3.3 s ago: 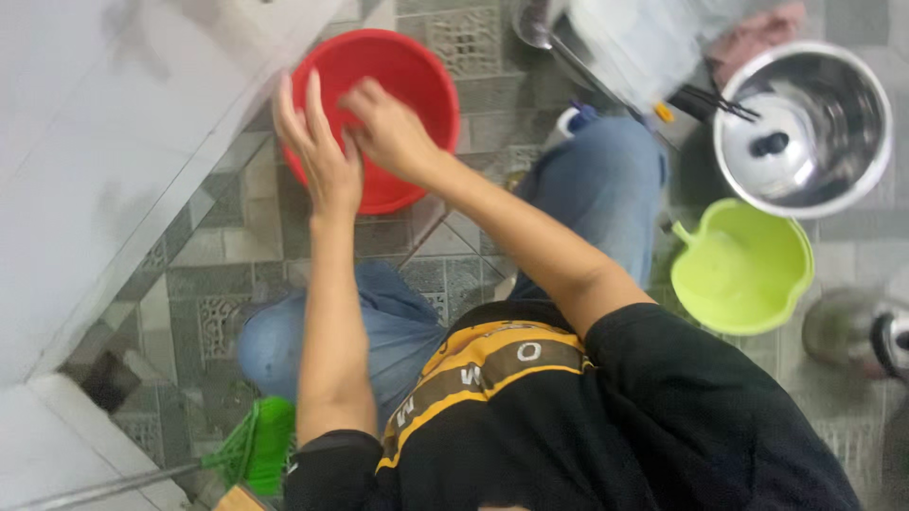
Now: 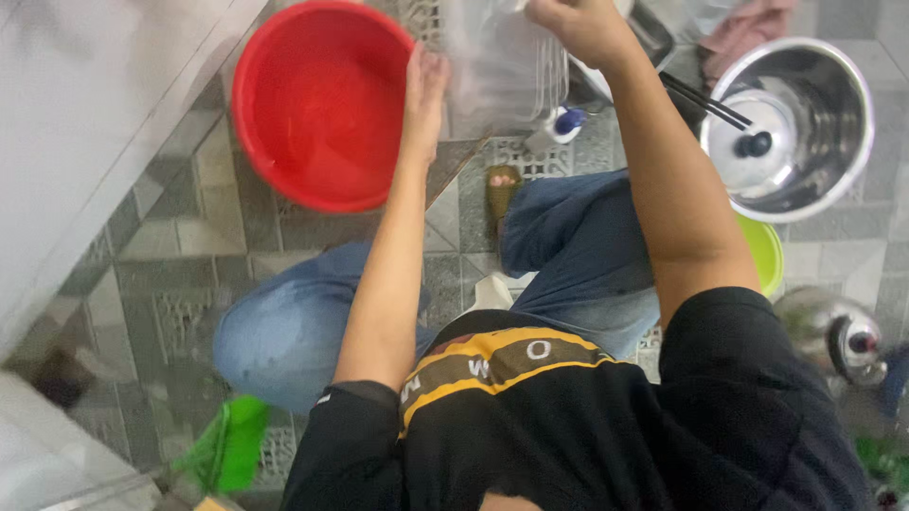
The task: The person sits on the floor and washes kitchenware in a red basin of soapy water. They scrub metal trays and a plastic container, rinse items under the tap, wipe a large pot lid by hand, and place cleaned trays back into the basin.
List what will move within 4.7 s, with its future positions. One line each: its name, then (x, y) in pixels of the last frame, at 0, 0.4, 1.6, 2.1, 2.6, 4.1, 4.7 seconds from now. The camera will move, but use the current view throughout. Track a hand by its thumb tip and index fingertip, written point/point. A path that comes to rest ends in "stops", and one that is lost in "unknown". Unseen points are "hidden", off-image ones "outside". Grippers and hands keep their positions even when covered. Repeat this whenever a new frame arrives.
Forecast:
clear plastic container lids: (504, 64) (360, 129) (331, 109) (326, 122) (324, 116) (322, 100) (322, 100)
small white bowl: hidden (557, 8) hidden hidden (383, 67) (390, 129) (390, 129)
rectangular steel tray: (636, 40) (636, 40) (636, 40) (636, 40) (636, 40) (607, 52) (606, 43)
left hand: (446, 47)/(419, 18) (351, 131)/(351, 128) (407, 71)/(377, 64) (375, 91)/(347, 87) (378, 141)/(347, 97) (440, 64)/(433, 38) (474, 85)/(467, 54)
right hand: outside/(518, 1) (371, 106)/(385, 57) unknown

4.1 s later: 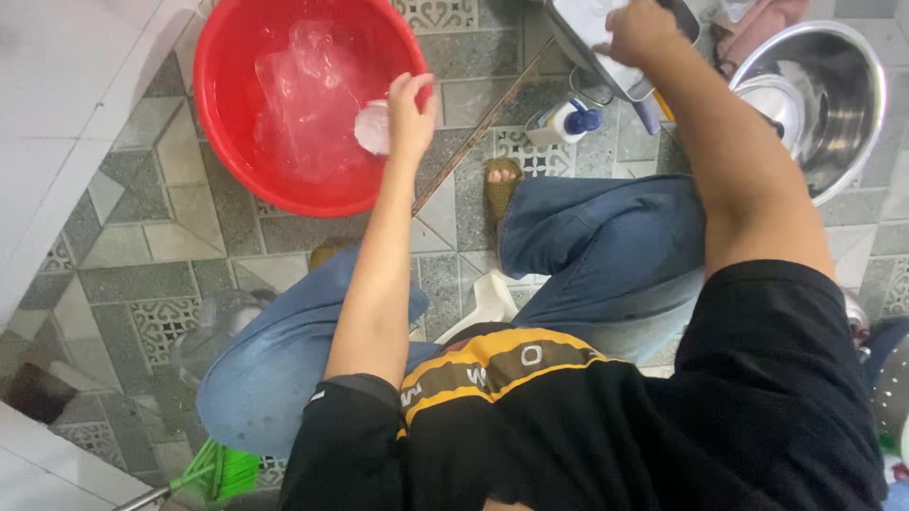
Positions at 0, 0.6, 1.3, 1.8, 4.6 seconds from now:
rectangular steel tray: (618, 35) (622, 27) (612, 29) (415, 69) (273, 113)
left hand: (446, 73)/(438, 43) (486, 100)/(479, 65) (485, 111)/(477, 75) (400, 61)/(345, 53) (256, 134)/(180, 116)
right hand: (573, 58)/(601, 28) (600, 70)/(600, 62) (587, 64)/(596, 58) (413, 121)/(427, 103) unknown

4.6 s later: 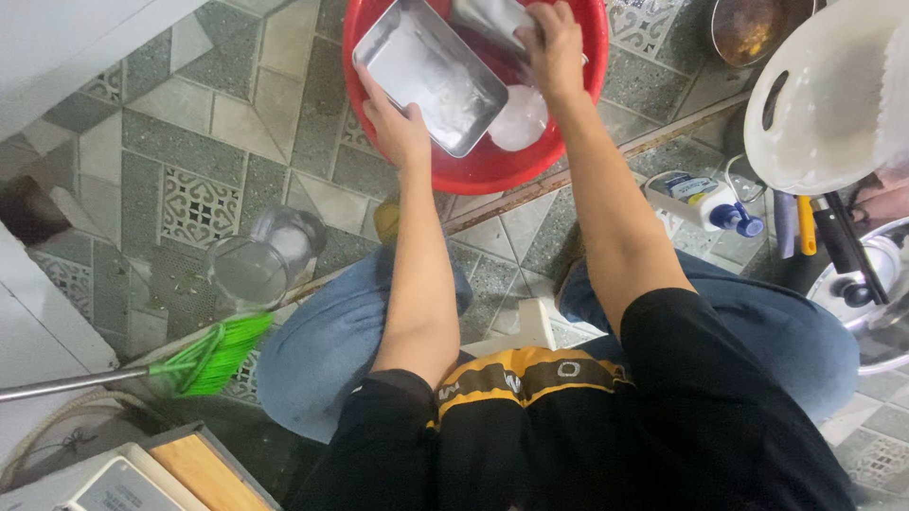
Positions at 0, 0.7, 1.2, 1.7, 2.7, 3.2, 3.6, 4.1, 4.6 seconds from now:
rectangular steel tray: (429, 78) (418, 90) (426, 110) (419, 130) (386, 141) (420, 102) (417, 82) (386, 93) (388, 97)
rectangular steel tray: hidden hidden hidden hidden (428, 114) (503, 84) (475, 77) (443, 69) (435, 56)
left hand: (407, 98)/(345, 46) (409, 95)/(351, 52) (421, 93)/(389, 62) (424, 122)/(408, 95) (399, 129)/(349, 91) (441, 128)/(401, 88) (401, 122)/(370, 69) (358, 95)/(349, 69) (368, 94)/(356, 73)

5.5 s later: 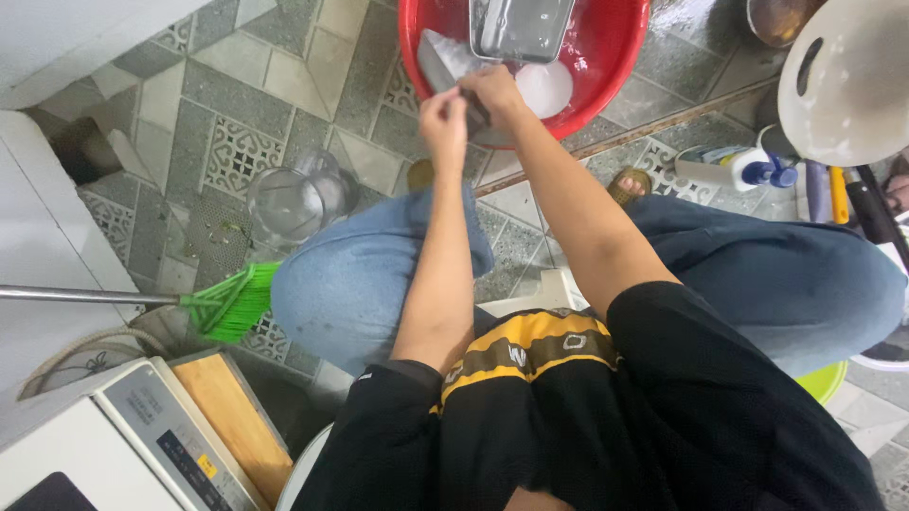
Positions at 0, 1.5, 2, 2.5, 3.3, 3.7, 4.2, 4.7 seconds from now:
rectangular steel tray: (454, 78) (471, 132) (474, 94) (474, 71) (476, 82) (483, 97) (502, 117) (506, 125)
rectangular steel tray: hidden (530, 94) hidden hidden (569, 43) stops
left hand: (462, 77)/(458, 64) (458, 122)/(423, 82) (451, 82)/(416, 49) (458, 63)/(421, 25) (474, 78)/(429, 37) (498, 94)/(462, 57) (531, 134)/(504, 68) (540, 144)/(491, 66)
right hand: (435, 68)/(437, 81) (543, 112)/(544, 96) unknown

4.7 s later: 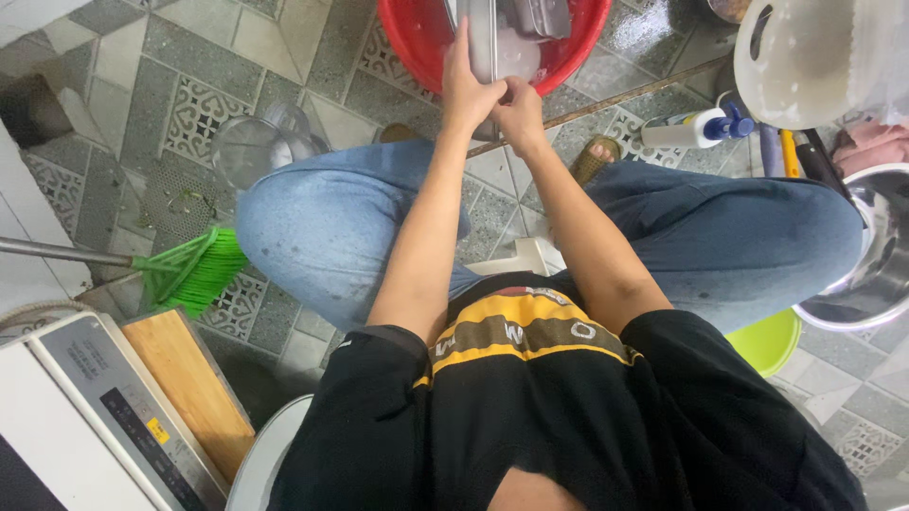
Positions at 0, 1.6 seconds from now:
rectangular steel tray: (479, 54) outside
right hand: (468, 85)/(479, 74) outside

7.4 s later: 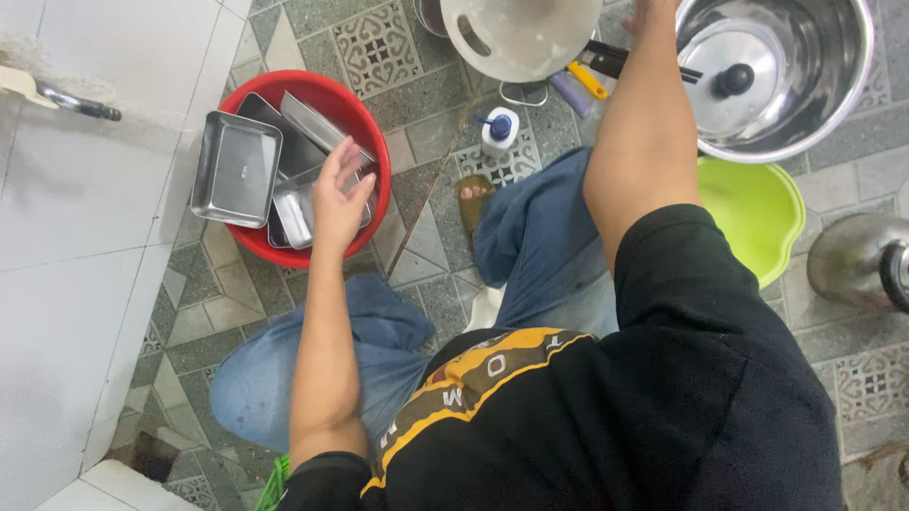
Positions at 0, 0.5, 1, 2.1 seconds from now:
left hand: (376, 176)/(349, 132) (372, 174)/(342, 131) (363, 137)/(278, 80) (182, 233)/(224, 220)

